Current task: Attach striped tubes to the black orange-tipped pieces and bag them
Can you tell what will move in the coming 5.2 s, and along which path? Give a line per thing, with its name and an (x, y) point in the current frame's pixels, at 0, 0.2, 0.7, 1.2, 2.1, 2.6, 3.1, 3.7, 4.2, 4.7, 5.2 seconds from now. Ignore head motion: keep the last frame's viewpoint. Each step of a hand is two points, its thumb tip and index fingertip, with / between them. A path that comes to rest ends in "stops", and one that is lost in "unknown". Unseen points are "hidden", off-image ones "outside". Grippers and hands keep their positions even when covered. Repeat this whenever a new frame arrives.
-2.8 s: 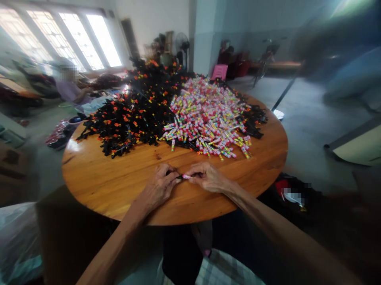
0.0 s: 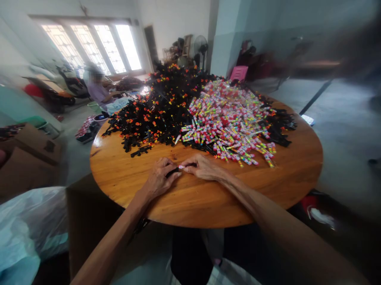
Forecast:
black orange-tipped piece: (173, 171) (175, 173) (99, 203) hidden hidden hidden hidden hidden hidden hidden hidden
striped tube: (182, 167) (184, 170) (112, 188) hidden hidden hidden hidden hidden hidden hidden hidden
black orange-tipped piece: hidden hidden hidden hidden (173, 159) (179, 165) (176, 165) (180, 166) (181, 166) (183, 165) (183, 169)
striped tube: hidden hidden hidden hidden (197, 156) (190, 161) (187, 162) (188, 160) (189, 162) (191, 162) (191, 165)
left hand: (180, 172)/(180, 169) (180, 174)/(181, 172) (111, 194)/(110, 195) (142, 192)/(141, 187) (177, 164)/(180, 165) (181, 166)/(182, 166) (180, 165)/(180, 163) (181, 168)/(183, 165) (182, 168)/(184, 166) (183, 170)/(186, 168) (183, 171)/(187, 171)
right hand: (186, 170)/(179, 173) (186, 173)/(180, 177) (209, 155)/(209, 155) (210, 159)/(206, 156) (191, 157)/(196, 160) (193, 163)/(191, 163) (191, 166)/(190, 165) (193, 164)/(188, 166) (193, 164)/(187, 167) (194, 167)/(188, 165) (196, 168)/(188, 169)

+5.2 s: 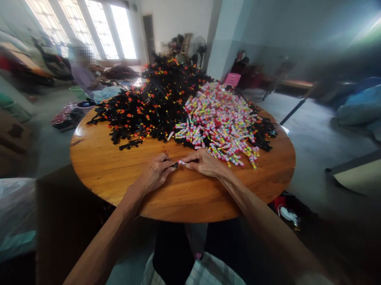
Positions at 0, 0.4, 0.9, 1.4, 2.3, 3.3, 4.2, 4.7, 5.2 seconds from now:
black orange-tipped piece: (174, 165) (177, 170) (172, 167) (164, 163) hidden hidden hidden hidden hidden
striped tube: (182, 162) (186, 167) (178, 164) (174, 160) hidden hidden hidden hidden hidden
black orange-tipped piece: hidden hidden hidden hidden (145, 162) (166, 154) (168, 155) (168, 159) (166, 159)
left hand: (175, 167)/(178, 168) (175, 170)/(182, 168) (173, 169)/(179, 168) (159, 166)/(165, 164) (114, 175)/(118, 171) (168, 153)/(170, 150) (168, 159)/(167, 158) stops
right hand: (188, 165)/(179, 166) (189, 167)/(180, 170) (179, 163)/(183, 171) (177, 157)/(182, 169) (155, 159)/(149, 159) unknown

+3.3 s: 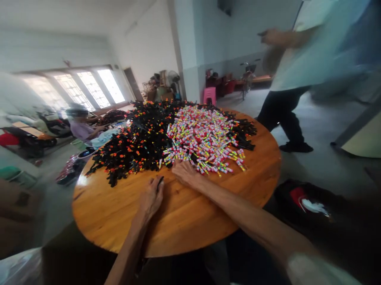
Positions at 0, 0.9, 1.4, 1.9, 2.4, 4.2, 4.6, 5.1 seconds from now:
black orange-tipped piece: (160, 183) (163, 183) (164, 186) (161, 188) (175, 191) hidden hidden hidden
striped tube: hidden hidden (159, 172) (157, 171) (184, 186) hidden hidden hidden
black orange-tipped piece: hidden hidden hidden hidden hidden (167, 187) (180, 188) (173, 189)
left hand: (161, 182)/(164, 178) (163, 187)/(163, 186) (164, 187)/(165, 188) (163, 188)/(164, 188) (175, 195)/(178, 192) (103, 245)/(102, 241) (170, 195)/(173, 187) (171, 194)/(175, 188)

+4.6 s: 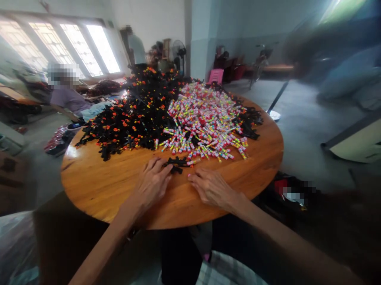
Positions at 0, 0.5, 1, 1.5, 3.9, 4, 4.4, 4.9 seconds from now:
black orange-tipped piece: (176, 169) (169, 169) (172, 172) (175, 176) hidden hidden hidden hidden
striped tube: (190, 177) (188, 174) (188, 173) (183, 174) hidden hidden hidden hidden
black orange-tipped piece: (178, 162) (178, 162) (178, 162) (178, 162) hidden (159, 161) (163, 165) (177, 174)
striped tube: hidden hidden hidden hidden (192, 168) (192, 169) (188, 172) (185, 174)
right hand: (195, 181)/(189, 179) (201, 180)/(189, 172) (197, 179)/(187, 174) (184, 177)/(180, 177) (197, 177)/(190, 168) (196, 177)/(190, 169) (190, 174)/(187, 175) (187, 176)/(182, 176)

